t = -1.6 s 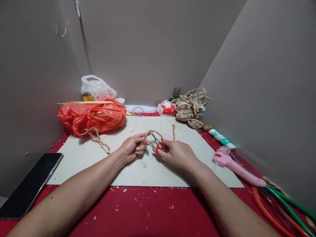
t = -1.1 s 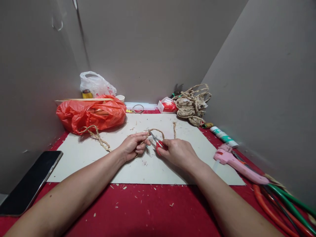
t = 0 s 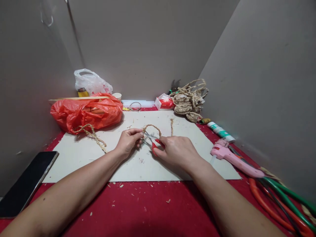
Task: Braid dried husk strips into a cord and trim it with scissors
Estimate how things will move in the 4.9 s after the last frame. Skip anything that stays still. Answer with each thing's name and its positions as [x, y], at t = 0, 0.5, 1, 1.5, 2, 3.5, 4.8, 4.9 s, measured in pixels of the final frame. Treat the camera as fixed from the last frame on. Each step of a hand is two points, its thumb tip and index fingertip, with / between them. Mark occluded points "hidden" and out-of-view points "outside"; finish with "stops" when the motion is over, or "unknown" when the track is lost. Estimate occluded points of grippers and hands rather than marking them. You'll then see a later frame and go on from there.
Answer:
red-handled small scissors: [153, 142] [152, 142] [153, 141] [152, 142] [152, 141] [169, 124] [158, 141] [158, 142]
braided husk cord: [145, 128] [144, 129] [144, 128] [145, 130] [144, 128] [158, 141] [153, 129] [153, 129]
left hand: [145, 135]/[144, 133] [145, 134]/[143, 135] [145, 134]/[144, 134] [144, 136]/[144, 136] [144, 136]/[144, 136] [158, 145]/[160, 145] [149, 137]/[150, 139] [149, 138]/[150, 140]
right hand: [156, 147]/[163, 148] [153, 147]/[160, 149] [155, 146]/[161, 150] [153, 148]/[161, 150] [154, 148]/[161, 152] [176, 112]/[171, 123] [161, 148]/[168, 149] [160, 148]/[168, 150]

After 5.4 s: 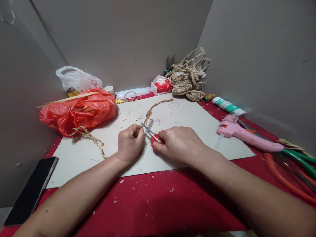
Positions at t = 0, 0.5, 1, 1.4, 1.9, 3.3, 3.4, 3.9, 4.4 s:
red-handled small scissors: [154, 135] [153, 133] [155, 134] [155, 125] [152, 130] [156, 125] [157, 124] [155, 126] [155, 128]
braided husk cord: [146, 120] [146, 119] [145, 123] [143, 118] [143, 120] [136, 116] [137, 116] [140, 117] [144, 118]
left hand: [141, 130]/[144, 132] [141, 130]/[143, 131] [141, 130]/[142, 131] [141, 123]/[141, 123] [142, 124]/[142, 126] [141, 122]/[137, 123] [140, 122]/[138, 124] [139, 123]/[143, 122] [143, 126]/[147, 122]
right hand: [155, 141]/[165, 146] [155, 139]/[165, 140] [159, 138]/[166, 144] [158, 132]/[167, 136] [156, 135]/[163, 139] [159, 130]/[163, 136] [159, 129]/[165, 136] [158, 131]/[166, 136] [159, 133]/[165, 135]

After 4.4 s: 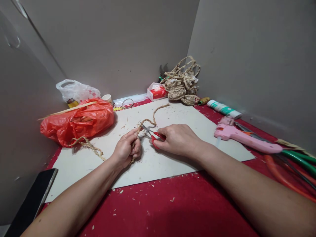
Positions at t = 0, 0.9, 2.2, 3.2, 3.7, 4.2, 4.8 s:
red-handled small scissors: [152, 135] [159, 125] [168, 113] [160, 126] [173, 111] [153, 135] [153, 138]
braided husk cord: [140, 126] [138, 127] [150, 124] [166, 143] [160, 136] [139, 128] [140, 127]
left hand: [140, 134]/[144, 130] [137, 132]/[142, 130] [138, 131]/[143, 131] [163, 150]/[167, 153] [156, 145]/[159, 143] [141, 133]/[138, 132] [143, 135]/[140, 133]
right hand: [156, 140]/[163, 142] [160, 131]/[170, 137] [159, 116]/[165, 124] [155, 131]/[168, 138] [167, 116]/[173, 122] [157, 142]/[165, 141] [156, 144]/[166, 144]

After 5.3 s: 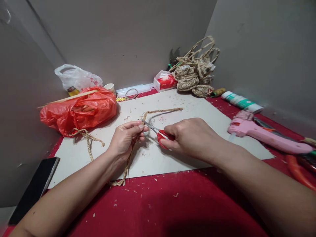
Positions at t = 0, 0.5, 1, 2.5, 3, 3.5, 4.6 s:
red-handled small scissors: [158, 133] [159, 128] [156, 132] [185, 101] [185, 100] [206, 90] [160, 125]
braided husk cord: [142, 122] [140, 120] [142, 123] [155, 146] [154, 147] [168, 142] [139, 125]
right hand: [161, 137]/[172, 141] [162, 135]/[171, 135] [160, 138]/[169, 140] [171, 103]/[177, 107] [171, 104]/[174, 108] [192, 97]/[183, 107] [161, 132]/[167, 139]

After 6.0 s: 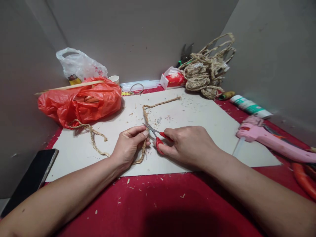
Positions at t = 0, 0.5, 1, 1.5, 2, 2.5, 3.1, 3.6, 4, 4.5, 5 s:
red-handled small scissors: [157, 134] [164, 127] [157, 135] [168, 124] [173, 115] [181, 111] [208, 95] [209, 96] [202, 100] [192, 106] [183, 110]
braided husk cord: [147, 124] [146, 124] [145, 123] [147, 124] [154, 125] [165, 130] [170, 126] [173, 128] [174, 131] [172, 133] [158, 124]
left hand: [151, 133]/[148, 130] [150, 132]/[148, 127] [150, 132]/[147, 129] [150, 131]/[148, 127] [156, 137]/[155, 126] [164, 143]/[167, 141] [163, 140]/[166, 132] [163, 140]/[168, 144] [166, 146]/[170, 145] [166, 145]/[172, 146] [155, 133]/[160, 134]
right hand: [160, 143]/[169, 141] [165, 136]/[174, 138] [161, 143]/[169, 144] [167, 131]/[177, 138] [164, 124]/[170, 131] [170, 120]/[175, 126] [191, 102]/[192, 108] [191, 104]/[191, 109] [185, 106]/[185, 111] [176, 113]/[181, 121] [170, 118]/[181, 127]

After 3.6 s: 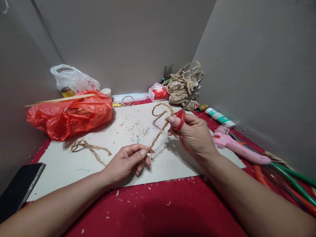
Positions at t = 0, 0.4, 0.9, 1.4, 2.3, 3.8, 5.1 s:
red-handled small scissors: [182, 113] [177, 115] [170, 120] [164, 123] [146, 141] [154, 136] [146, 145]
braided husk cord: [156, 139] [157, 142] [155, 144] [144, 136] [134, 130] [133, 134] [131, 137]
left hand: [148, 151]/[153, 154] [150, 156]/[154, 155] [150, 155]/[156, 156] [141, 144]/[146, 145] [132, 138]/[134, 134] [132, 139]/[133, 138] [131, 137]/[129, 139]
right hand: [168, 118]/[170, 122] [165, 121]/[166, 124] [158, 126]/[163, 133] [154, 130]/[163, 138] [151, 148]/[156, 145] [156, 142]/[162, 146] [149, 151]/[156, 150]

